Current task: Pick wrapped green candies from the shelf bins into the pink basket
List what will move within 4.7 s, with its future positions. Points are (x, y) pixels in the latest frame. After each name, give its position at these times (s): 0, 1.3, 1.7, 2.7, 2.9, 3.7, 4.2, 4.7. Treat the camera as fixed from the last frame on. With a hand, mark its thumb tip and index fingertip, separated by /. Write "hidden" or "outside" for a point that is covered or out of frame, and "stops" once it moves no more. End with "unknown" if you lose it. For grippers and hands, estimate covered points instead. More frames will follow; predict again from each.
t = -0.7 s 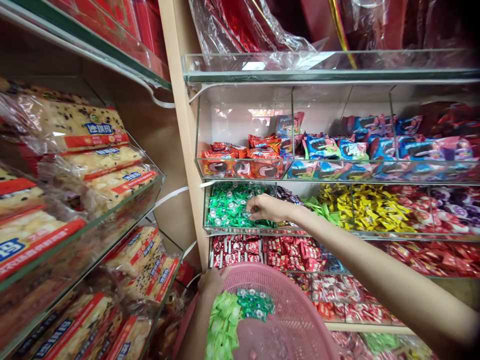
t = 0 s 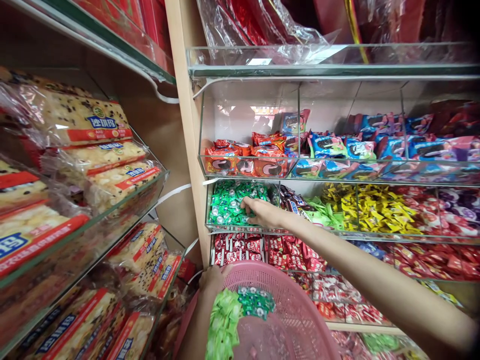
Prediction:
pink plastic basket: (257, 321) (257, 322) (257, 321) (258, 326) (259, 328) (258, 333) stops
handful of green wrapped candies: hidden hidden hidden (254, 209) (252, 220) (267, 287) (274, 319) (273, 313)
right hand: (249, 221)/(241, 210) (251, 225)/(246, 218) (247, 220)/(244, 213) (249, 214)/(245, 208) (248, 228)/(245, 220) unknown

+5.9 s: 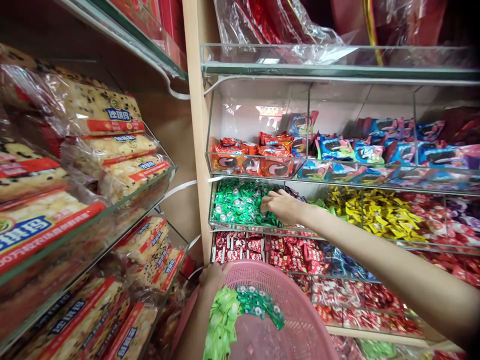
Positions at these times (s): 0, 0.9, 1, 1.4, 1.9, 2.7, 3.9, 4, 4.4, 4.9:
handful of green wrapped candies: hidden hidden hidden (266, 202) (265, 202) (252, 277) (245, 299) stops
right hand: (277, 209)/(265, 214) (273, 208)/(264, 211) (272, 208)/(266, 211) (266, 209)/(261, 205) (264, 207)/(262, 204) (255, 283)/(254, 279) (245, 321)/(244, 291) (244, 321)/(244, 292) (250, 305)/(244, 292) (250, 309)/(247, 292)

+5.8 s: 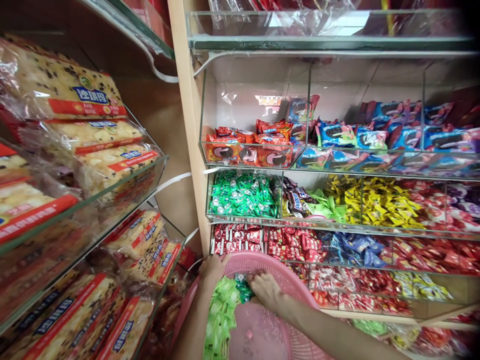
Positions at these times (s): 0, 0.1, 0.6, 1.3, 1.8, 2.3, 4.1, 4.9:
pink plastic basket: (254, 313) (254, 312) (254, 306) (252, 300) stops
right hand: (253, 298)/(250, 284) (247, 297)/(246, 281) (260, 196)/(255, 198) (262, 191)/(260, 191) (260, 199)/(258, 196) (251, 201)/(252, 195) (256, 201)/(251, 195) (257, 200)/(246, 200)

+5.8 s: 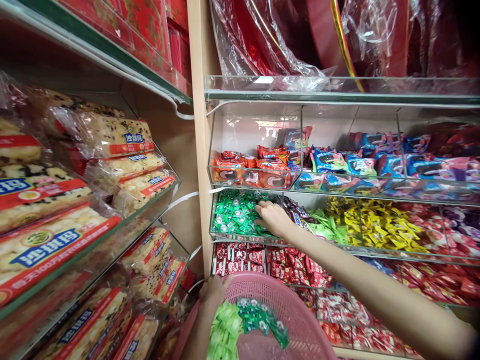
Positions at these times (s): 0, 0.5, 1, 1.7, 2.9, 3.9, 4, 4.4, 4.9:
pink plastic basket: (256, 329) (255, 329) (255, 329) (257, 333) (260, 349) stops
handful of green wrapped candies: hidden hidden (255, 218) (258, 218) hidden (247, 331) (247, 331) (246, 324) (246, 321)

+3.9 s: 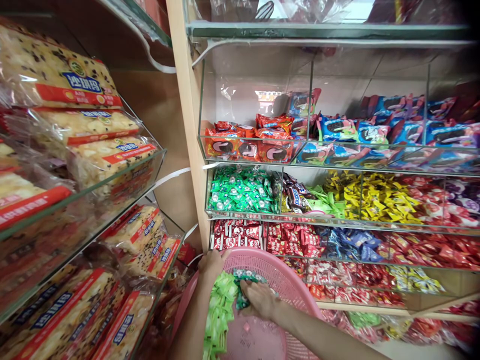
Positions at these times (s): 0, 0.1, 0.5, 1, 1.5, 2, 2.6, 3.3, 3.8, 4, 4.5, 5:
pink plastic basket: (253, 310) (254, 310) (253, 311) (253, 310) (254, 307) (252, 302) (250, 291) stops
handful of green wrapped candies: (243, 295) (243, 295) (242, 290) (242, 287) (242, 285) hidden hidden hidden hidden hidden hidden hidden
right hand: (245, 316)/(242, 290) (244, 315)/(243, 291) (246, 302)/(243, 283) (248, 303)/(243, 278) (249, 300)/(245, 279) (239, 219)/(243, 219) (209, 202)/(208, 190) (229, 201)/(226, 192) (246, 198)/(241, 189) (246, 197)/(242, 188) (242, 189)/(239, 184) (249, 195)/(242, 184)

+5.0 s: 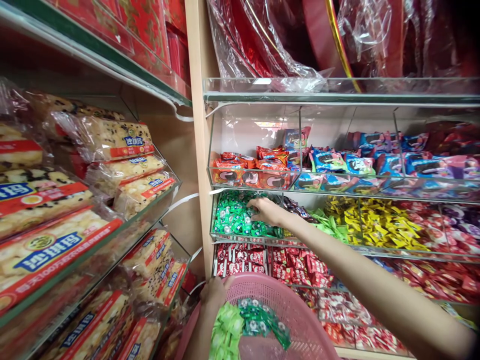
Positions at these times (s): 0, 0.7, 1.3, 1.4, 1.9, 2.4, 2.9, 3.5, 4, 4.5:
right hand: (253, 219)/(247, 207) (256, 217)/(253, 210) (259, 225)/(260, 217) (258, 226)/(258, 215) (256, 227)/(252, 213) (258, 227)/(255, 217) (258, 216)/(254, 211) (260, 217)/(254, 210) (257, 212)/(250, 203) (253, 211)/(251, 207)

